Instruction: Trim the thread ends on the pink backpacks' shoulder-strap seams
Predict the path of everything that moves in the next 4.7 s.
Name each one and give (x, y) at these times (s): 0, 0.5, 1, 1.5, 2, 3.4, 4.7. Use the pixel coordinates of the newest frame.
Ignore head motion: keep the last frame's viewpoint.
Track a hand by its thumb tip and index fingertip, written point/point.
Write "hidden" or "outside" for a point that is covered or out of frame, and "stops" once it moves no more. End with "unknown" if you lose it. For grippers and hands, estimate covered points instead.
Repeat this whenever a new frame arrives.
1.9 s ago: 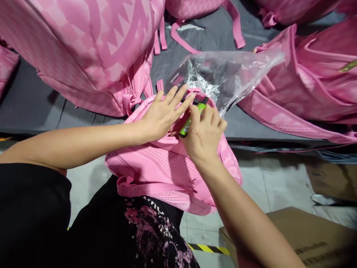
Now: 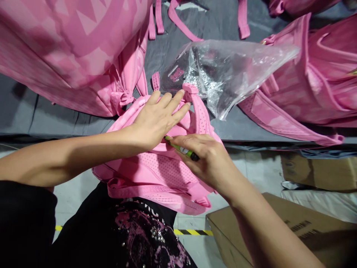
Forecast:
green pen-shaped thread trimmer: (183, 150) (183, 151) (185, 153) (181, 150) (176, 152) (154, 159) (144, 155)
pink patterned backpack: (159, 164) (158, 163) (159, 163) (161, 164) (166, 166) (171, 176) (162, 169)
left hand: (166, 122)/(185, 106) (167, 123)/(188, 105) (165, 119)/(185, 106) (166, 121)/(186, 105) (152, 130)/(177, 103) (126, 133)/(149, 100) (128, 132)/(149, 101)
right hand: (179, 150)/(169, 144) (179, 150)/(168, 144) (177, 150)/(172, 144) (174, 149)/(172, 143) (168, 151)/(166, 144) (145, 158)/(141, 149) (140, 155)/(136, 148)

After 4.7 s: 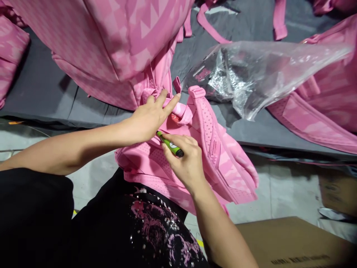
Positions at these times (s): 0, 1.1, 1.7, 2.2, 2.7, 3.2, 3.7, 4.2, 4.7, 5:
green pen-shaped thread trimmer: (170, 144) (310, 104) outside outside (345, 202) (185, 135) (168, 146) (151, 128) (146, 133) (158, 136)
pink patterned backpack: (184, 160) (179, 161) (181, 151) (179, 164) (176, 176) (181, 179) (180, 173) (178, 168) (178, 166) (178, 169)
small black and pink card: hidden hidden (328, 108) (318, 130) (301, 166) (172, 132) hidden hidden hidden hidden
left hand: (155, 124)/(178, 96) (153, 119)/(176, 98) (160, 118)/(178, 95) unknown
right hand: (167, 144)/(163, 137) (296, 99)/(290, 90) (352, 108)/(330, 102) unknown

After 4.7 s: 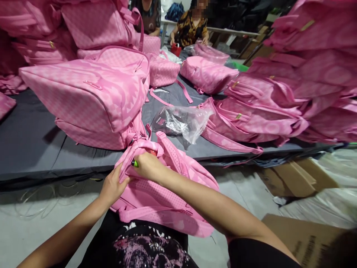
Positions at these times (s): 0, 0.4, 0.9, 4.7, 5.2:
green pen-shaped thread trimmer: (136, 164) (145, 165) (141, 163) hidden (221, 209)
pink patterned backpack: (165, 188) (163, 190) (163, 191) (183, 64) (183, 64)
pink patterned backpack: hidden hidden hidden (181, 152) (178, 183)
right hand: (131, 167)/(136, 166) (139, 168)/(136, 163) (138, 167)/(141, 167) (305, 220)/(269, 198) (213, 200)/(212, 191)

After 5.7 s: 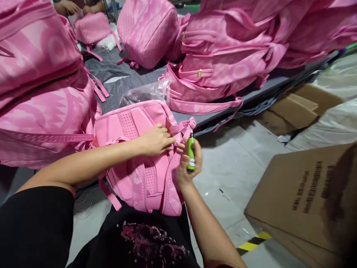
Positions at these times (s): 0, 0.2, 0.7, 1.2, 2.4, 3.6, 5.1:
green pen-shaped thread trimmer: (178, 163) (174, 156) (193, 148) (187, 148) (198, 170) (158, 150) (157, 145)
pink patterned backpack: (142, 156) (138, 151) (141, 147) (138, 145) (142, 158) (141, 163) (145, 160)
left hand: (174, 149)/(168, 144) (164, 144)/(155, 136) (164, 143)/(162, 140) (161, 139)/(161, 146) (175, 159)/(153, 155) (142, 129)/(156, 113) (135, 131)/(143, 110)

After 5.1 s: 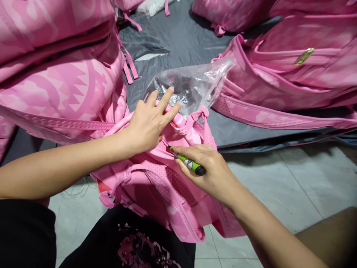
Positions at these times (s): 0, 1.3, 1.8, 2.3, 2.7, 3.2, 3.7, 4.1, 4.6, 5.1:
green pen-shaped thread trimmer: (187, 162) (177, 157) (180, 163) (170, 168) (167, 159) (170, 156) (168, 150) (164, 145) stops
pink patterned backpack: (165, 175) (158, 175) (156, 178) (169, 187) (174, 192) (174, 191) (171, 177) (168, 175) stops
left hand: (160, 132)/(178, 105) (163, 129)/(178, 107) (146, 140)/(176, 100) (147, 129)/(176, 98) (144, 130)/(177, 100) (142, 130)/(172, 98) (143, 124)/(161, 91) stops
right hand: (176, 158)/(169, 151) (170, 155)/(165, 151) (171, 159)/(166, 152) (159, 166)/(152, 156) (160, 157)/(155, 146) (162, 154)/(158, 142) (160, 147)/(157, 138) (155, 142)/(153, 134) (153, 141)/(150, 134) (153, 140)/(149, 133)

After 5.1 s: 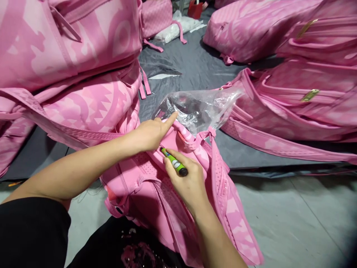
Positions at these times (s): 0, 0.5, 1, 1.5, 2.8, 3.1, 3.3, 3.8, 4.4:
green pen-shaped thread trimmer: (174, 162) (265, 131) (212, 116) (232, 117) (171, 160) (174, 160) (155, 150) (211, 190) (182, 198)
pink patterned backpack: (176, 194) (172, 194) (168, 185) (166, 196) (162, 198) (160, 196) (160, 196) (170, 209) (149, 216)
left hand: (157, 138)/(176, 113) (151, 143)/(173, 122) (153, 140)/(175, 119) (152, 141)/(173, 118) (149, 154)/(143, 134) (148, 155)/(143, 134) (144, 152)/(142, 134) (152, 156)/(149, 138) (149, 181)/(152, 169)
right hand: (166, 157)/(163, 149) (253, 132)/(240, 127) (198, 117)/(200, 121) (222, 118)/(219, 121) (172, 162)/(172, 167) (170, 159)/(170, 157) (147, 152)/(153, 153) (216, 188)/(201, 190) (184, 199)/(169, 187)

